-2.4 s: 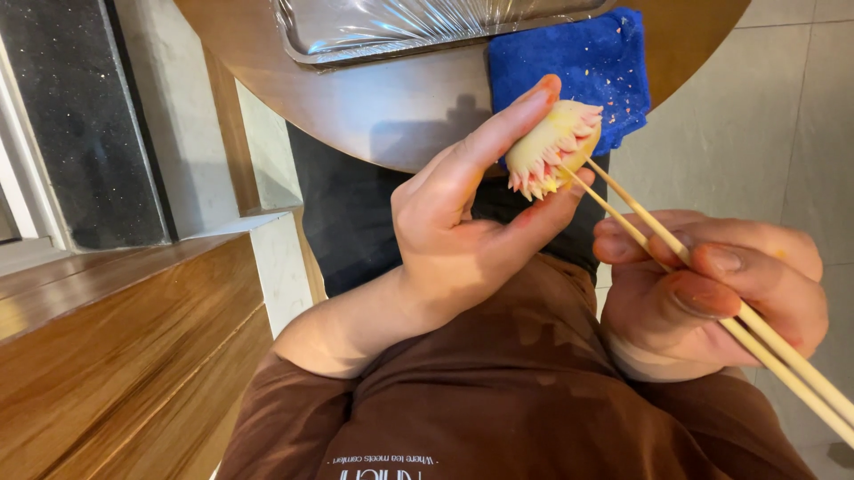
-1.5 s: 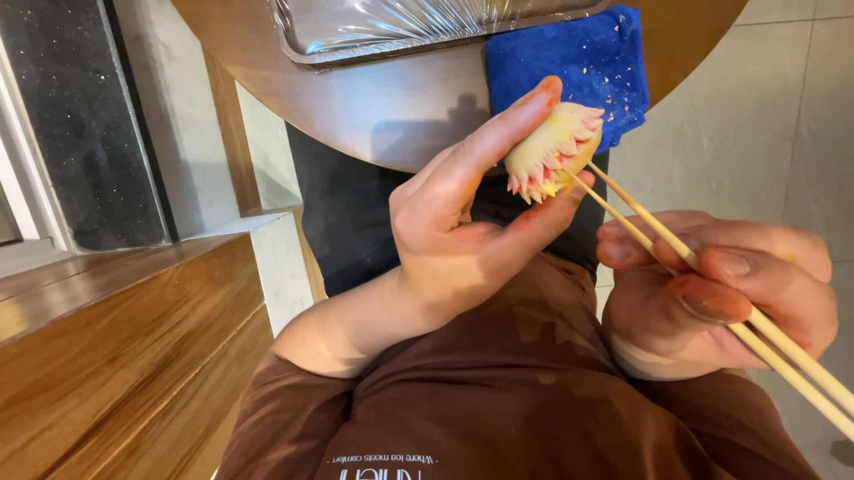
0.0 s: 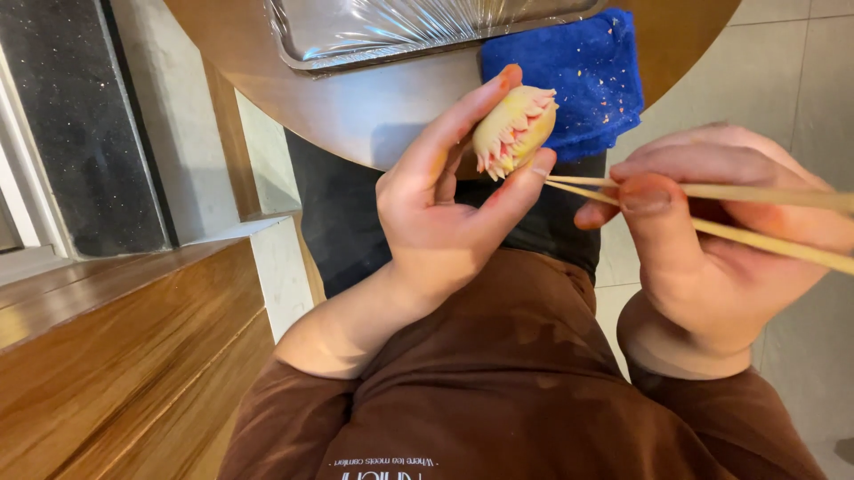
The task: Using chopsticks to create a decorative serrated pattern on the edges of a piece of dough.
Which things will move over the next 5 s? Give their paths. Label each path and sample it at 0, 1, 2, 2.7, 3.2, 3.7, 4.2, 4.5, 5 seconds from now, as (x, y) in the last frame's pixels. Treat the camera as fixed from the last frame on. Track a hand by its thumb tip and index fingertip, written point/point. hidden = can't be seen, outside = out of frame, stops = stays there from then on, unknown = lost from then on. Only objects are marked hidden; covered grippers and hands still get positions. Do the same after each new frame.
pink-edged flower-shaped dough: (514, 131) (453, 76) (487, 48) (491, 62) (494, 67) (498, 74) stops
pair of wooden chopsticks: (701, 211) hidden (691, 194) (684, 211) (684, 215) (685, 217) (685, 220) (686, 223) (686, 229)
left hand: (547, 159)/(499, 85) (461, 103)/(439, 46) (535, 91)/(449, 15) (539, 100)/(459, 29) (541, 107)/(460, 34) (546, 116)/(459, 41) (550, 126)/(462, 51) stops
right hand: (635, 170)/(624, 176) outside/(573, 17) (702, 159)/(670, 153) (681, 180)/(653, 165) (670, 175)/(648, 164) (688, 177)/(660, 170) (700, 174)/(665, 174) (696, 175)/(665, 181) (687, 192)/(643, 179)

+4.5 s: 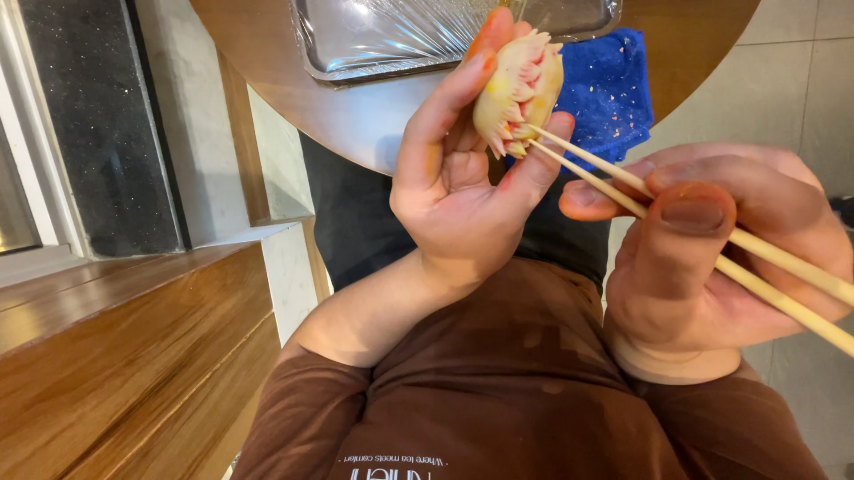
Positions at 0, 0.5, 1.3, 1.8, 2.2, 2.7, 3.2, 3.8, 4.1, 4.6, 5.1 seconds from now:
pink-edged flower-shaped dough: (519, 92) (518, 92) (523, 100) (520, 96) (518, 91) (519, 83) (514, 57) (528, 28) (514, 27) stops
pair of wooden chopsticks: (694, 229) (693, 235) (690, 219) (691, 241) (692, 237) (745, 119) (749, 111) (687, 146) (705, 152) stops
left hand: (565, 137)/(485, 68) (563, 136)/(483, 64) (565, 141)/(491, 73) (564, 137)/(488, 66) (562, 133)/(487, 59) (527, 116)/(503, 45) (511, 76)/(507, 27) (526, 38)/outside (510, 36)/outside (512, 36)/outside (517, 32)/outside
right hand: (703, 183)/(673, 190) (695, 199)/(652, 188) (726, 188)/(673, 193) (694, 225)/(667, 179) (717, 205)/(675, 166) outside/(795, 92) (741, 92)/(714, 97) (674, 128)/(654, 129) (689, 133)/(673, 133) (675, 144)/(669, 135) (698, 126)/(678, 126)

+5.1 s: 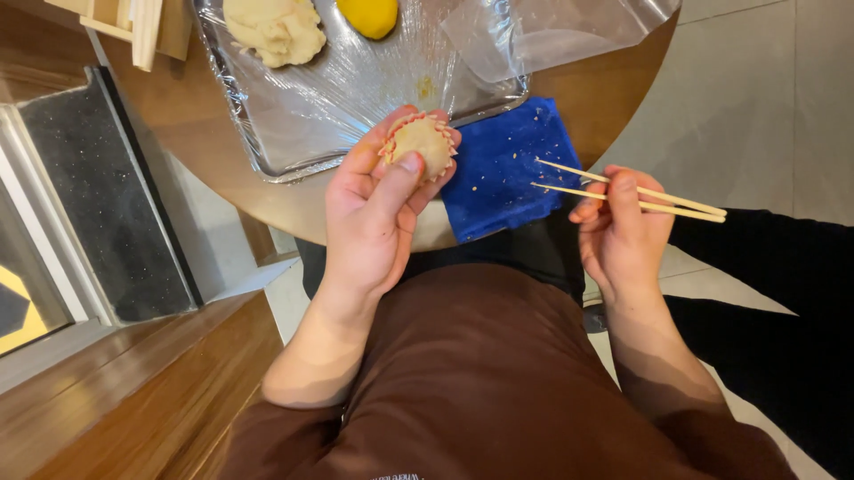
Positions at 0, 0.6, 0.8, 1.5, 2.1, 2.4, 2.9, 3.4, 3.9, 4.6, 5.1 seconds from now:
pair of wooden chopsticks: (631, 196) (631, 192) (621, 192) (636, 188) (641, 161) (639, 163) (670, 170) (658, 176) (653, 190) (637, 198) (635, 198)
right hand: (623, 174)/(607, 171) (631, 175)/(618, 170) (614, 175)/(603, 168) (637, 174)/(626, 165) (625, 139)/(611, 140) (624, 142)/(616, 144) (655, 149)/(645, 151) (652, 167)/(644, 163) (645, 184)/(639, 180) (630, 171)/(615, 188) (624, 167)/(619, 191)

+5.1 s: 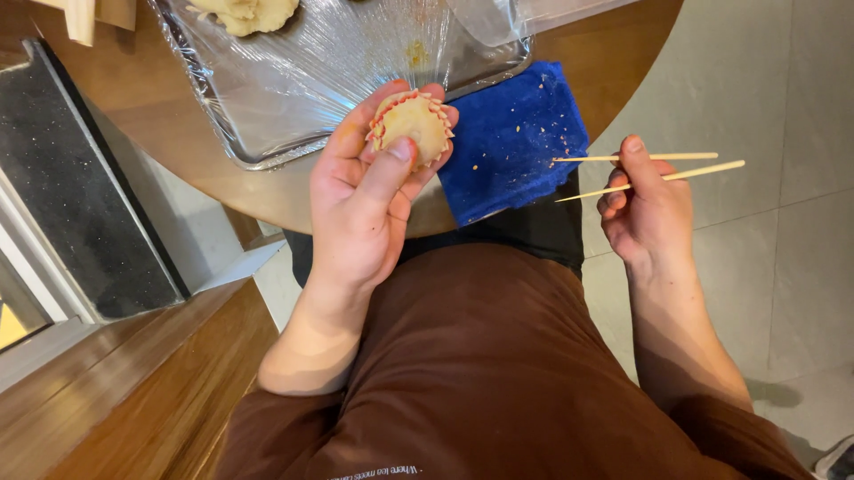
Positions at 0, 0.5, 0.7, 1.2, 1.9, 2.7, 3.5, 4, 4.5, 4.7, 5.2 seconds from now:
pink-edged flower-shaped dough: (411, 128) (408, 127) (407, 125) (412, 133) (417, 122) (439, 110) (445, 117) (447, 123) stops
pair of wooden chopsticks: (643, 169) (676, 169) (727, 159) (668, 87) (609, 50) (620, 243) (603, 245) (607, 246) (611, 246) (605, 249) (615, 248)
left hand: (408, 145)/(402, 90) (405, 144)/(400, 89) (404, 144)/(397, 90) (421, 150)/(403, 102) (432, 147)/(406, 85) (476, 144)/(413, 52) (489, 153)/(417, 58) (488, 160)/(420, 62) (488, 169)/(424, 67) stops
right hand: (632, 136)/(625, 163) (664, 133)/(651, 163) (707, 132)/(692, 146) (587, 48)/(607, 63) (539, 11)/(539, 33) (638, 253)/(636, 187) (614, 253)/(621, 193) (616, 257)/(633, 206) (626, 257)/(642, 208) (614, 265)/(627, 205) (651, 274)/(648, 217)

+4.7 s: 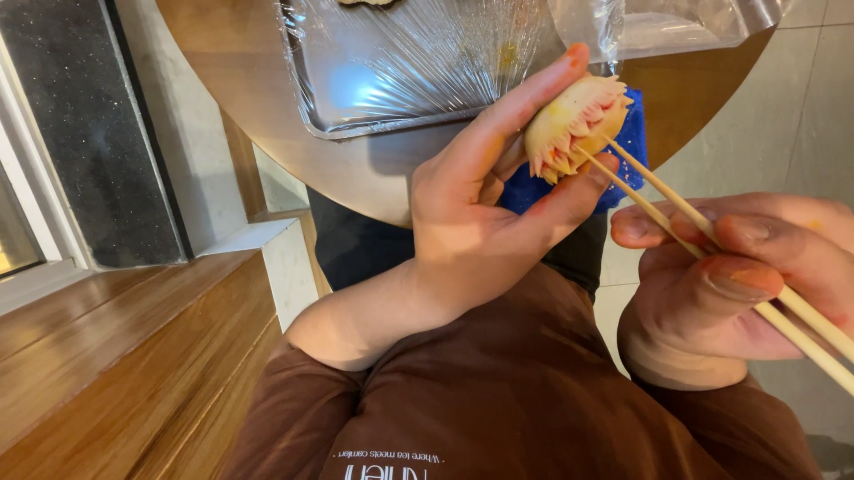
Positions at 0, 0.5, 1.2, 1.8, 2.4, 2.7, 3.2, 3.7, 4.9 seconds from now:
pink-edged flower-shaped dough: (576, 127) (578, 126) (577, 130) (534, 109) (448, 79) (456, 83) (471, 81) (504, 74) (503, 82)
pair of wooden chopsticks: (727, 261) (733, 263) (728, 263) (710, 237) (653, 59) (642, 64) (696, 76) (683, 176) (671, 208)
left hand: (607, 173)/(566, 65) (611, 171)/(569, 67) (609, 176)/(569, 67) (567, 149)/(520, 53) (456, 101)/(435, 54) (467, 107)/(444, 58) (496, 110)/(442, 42) (547, 108)/(470, 26) (548, 117)/(470, 31)
right hand: (755, 274)/(744, 225) (784, 289)/(762, 240) (766, 281)/(743, 232) (679, 216)/(665, 200) (562, 51)/(565, 97) (555, 62)/(555, 89) (599, 44)/(593, 81) (684, 151)/(654, 140) (643, 163)/(629, 152)

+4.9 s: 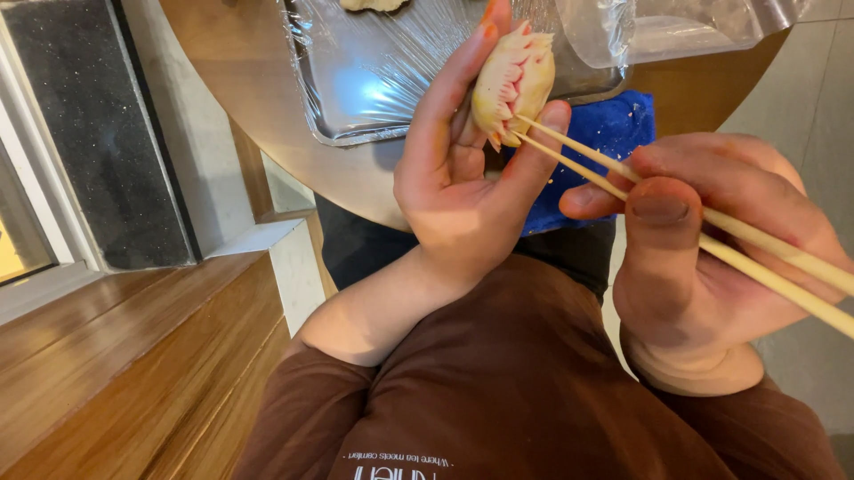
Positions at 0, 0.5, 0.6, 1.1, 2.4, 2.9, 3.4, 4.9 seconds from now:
pink-edged flower-shaped dough: (514, 87) (515, 94) (515, 97) (515, 105) (522, 109) (524, 110) (526, 105) (511, 117)
pair of wooden chopsticks: (687, 217) (687, 224) (687, 226) (689, 233) (690, 236) (690, 240) (688, 256) (746, 185)
left hand: (560, 122)/(479, 36) (561, 132)/(483, 49) (561, 133)/(484, 50) (563, 140)/(482, 60) (572, 148)/(495, 60) (572, 150)/(495, 61) (573, 147)/(496, 58) (523, 144)/(503, 80)
right hand: (659, 171)/(643, 158) (671, 182)/(645, 169) (672, 186)/(629, 181) (669, 188)/(645, 182) (689, 181)/(654, 197) (684, 202)/(656, 204) (680, 229)/(656, 185) (724, 170)/(706, 176)

